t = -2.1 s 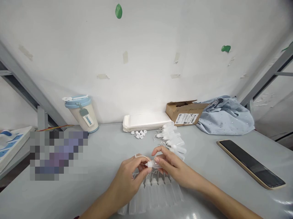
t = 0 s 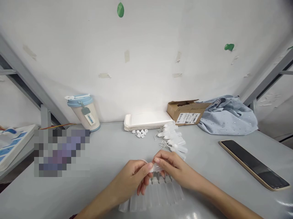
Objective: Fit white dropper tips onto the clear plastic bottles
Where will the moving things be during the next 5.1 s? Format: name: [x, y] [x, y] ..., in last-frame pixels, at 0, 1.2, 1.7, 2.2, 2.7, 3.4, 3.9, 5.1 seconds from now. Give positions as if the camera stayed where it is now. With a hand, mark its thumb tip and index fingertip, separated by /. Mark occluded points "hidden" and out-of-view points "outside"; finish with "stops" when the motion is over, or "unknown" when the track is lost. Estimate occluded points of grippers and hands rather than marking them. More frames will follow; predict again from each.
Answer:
clear plastic bottle: [157, 167] [155, 163] [181, 131] [173, 132] hidden hidden hidden hidden
white dropper tip: [151, 167] [150, 165] [172, 131] hidden hidden hidden hidden hidden
clear plastic bottle: [178, 190] [178, 190] [178, 190] [178, 190] [178, 190] [182, 187] [165, 159] [154, 160]
white dropper tip: hidden hidden hidden hidden hidden [141, 146] [128, 158] [147, 155]
left hand: [153, 163]/[151, 180] [150, 167]/[148, 177] [140, 152]/[141, 157] [141, 151]/[143, 155] [142, 137]/[145, 136] [141, 147]/[143, 148] [131, 159]/[136, 155] [146, 153]/[146, 155]
right hand: [155, 158]/[155, 168] [156, 155]/[158, 166] [179, 132]/[175, 130] [177, 137]/[175, 134] [182, 154]/[180, 158] [182, 181]/[197, 191] [165, 159]/[171, 164] [153, 160]/[151, 166]

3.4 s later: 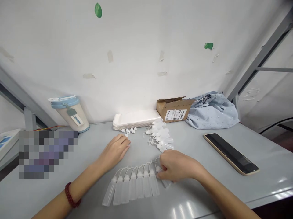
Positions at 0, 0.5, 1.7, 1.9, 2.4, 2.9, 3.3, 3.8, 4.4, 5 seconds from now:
clear plastic bottle: [164, 178] [149, 154] [138, 155] [140, 153] [140, 159] [141, 159] [140, 161] [140, 155] stops
white dropper tip: [129, 144] [116, 156] [131, 151] [134, 152] [133, 159] [135, 159] [134, 161] [132, 157] stops
left hand: [129, 145]/[132, 145] [119, 156]/[124, 153] [130, 149]/[131, 151] [130, 153]/[131, 153] [134, 159]/[139, 158] [135, 160]/[138, 162] [136, 162]/[138, 163] [135, 154]/[135, 169] [132, 152]/[130, 170] [131, 153]/[131, 170]
right hand: [164, 174]/[175, 181] [149, 154]/[154, 158] [136, 156]/[135, 162] [138, 152]/[133, 158] [141, 149]/[140, 157] [142, 149]/[142, 156] [140, 152]/[141, 157] [141, 154]/[137, 154] [138, 152]/[138, 159] [139, 153]/[137, 158]

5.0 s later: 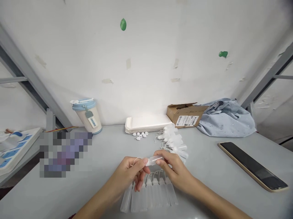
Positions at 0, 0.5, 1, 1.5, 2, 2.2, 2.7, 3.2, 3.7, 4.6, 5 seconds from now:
clear plastic bottle: [155, 160] [153, 165] [171, 129] [158, 139] stops
white dropper tip: [147, 162] [147, 165] [164, 130] [153, 139] stops
clear plastic bottle: [171, 193] [171, 193] [171, 193] [171, 193] [171, 193] [171, 193] [178, 188] [167, 170] [163, 168] [164, 163] [162, 158]
white dropper tip: hidden hidden hidden hidden [138, 140] [137, 142] [140, 144] [151, 160] [155, 163] [156, 164] [155, 158]
left hand: [149, 158]/[149, 176] [149, 166]/[145, 178] [134, 149]/[135, 148] [133, 146]/[135, 148] [136, 143]/[138, 138] [137, 143]/[137, 141] [140, 147]/[140, 146] [154, 160]/[152, 160] [156, 164]/[155, 166] [157, 161]/[156, 168] [155, 159]/[157, 163]
right hand: [157, 159]/[154, 164] [154, 160]/[155, 170] [176, 127]/[172, 125] [178, 129]/[174, 128] [175, 178]/[186, 188] [175, 193]/[191, 199] [180, 188]/[192, 193] [171, 173]/[178, 174] [165, 170]/[172, 175] [160, 152]/[164, 171] [159, 149]/[165, 168]

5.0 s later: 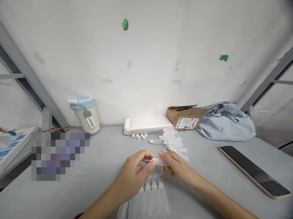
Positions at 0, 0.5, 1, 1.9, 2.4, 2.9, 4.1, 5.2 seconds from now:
left hand: [155, 162]/[156, 167] [157, 166]/[157, 172] [157, 163]/[153, 180] [157, 167]/[155, 174] [154, 167]/[154, 173] [154, 165]/[150, 181] [153, 166]/[151, 166] [151, 166]/[150, 168]
right hand: [159, 152]/[165, 172] [159, 152]/[168, 174] [161, 158]/[162, 165] [160, 158]/[159, 162] [160, 157]/[159, 164] [160, 158]/[157, 163] [157, 167]/[154, 165] [158, 169]/[154, 161]

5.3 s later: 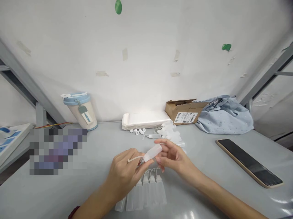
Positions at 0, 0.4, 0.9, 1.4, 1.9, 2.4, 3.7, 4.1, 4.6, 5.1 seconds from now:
white dropper tip: [146, 158] [146, 158] [148, 162] [148, 160] [148, 159] [149, 161] [149, 162] [150, 162] [151, 164] [149, 159]
left hand: [148, 159]/[145, 162] [147, 158]/[145, 164] [149, 159]/[147, 167] [151, 159]/[147, 167] [150, 158]/[147, 167] [149, 159]/[145, 173] [150, 159]/[146, 174] [151, 160]/[146, 176] [153, 163]/[147, 177] [153, 160]/[147, 169]
right hand: [157, 158]/[155, 146] [156, 162]/[157, 156] [155, 160]/[159, 159] [158, 161]/[163, 163] [159, 160]/[163, 164] [156, 160]/[160, 160] [161, 161]/[170, 168] [160, 160]/[169, 164] [166, 162]/[173, 171] [166, 152]/[170, 155]

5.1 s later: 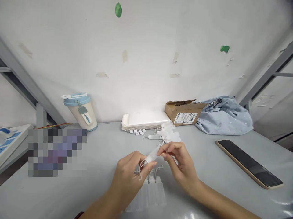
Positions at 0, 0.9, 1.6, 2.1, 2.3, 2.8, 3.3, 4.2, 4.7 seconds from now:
clear plastic bottle: [153, 155] [155, 158] [171, 131] hidden hidden hidden hidden hidden hidden
clear plastic bottle: [160, 192] [160, 192] [160, 192] [160, 192] [160, 193] [161, 164] [155, 157] [154, 161] [153, 158]
white dropper tip: hidden hidden [143, 133] [138, 147] [135, 152] [134, 155] [143, 159] [146, 161] [147, 158]
left hand: [152, 161]/[146, 170] [150, 163]/[150, 168] [140, 135]/[145, 133] [139, 147]/[143, 146] [136, 153]/[139, 151] [134, 156]/[138, 156] [144, 161]/[148, 158] [147, 162]/[151, 162] [145, 156]/[144, 171]
right hand: [165, 153]/[169, 155] [156, 153]/[154, 159] [175, 130]/[171, 129] [167, 173]/[167, 177] [164, 191]/[172, 195] [162, 167]/[170, 173] [155, 159]/[154, 158] [155, 161]/[150, 165] [154, 156]/[154, 166]

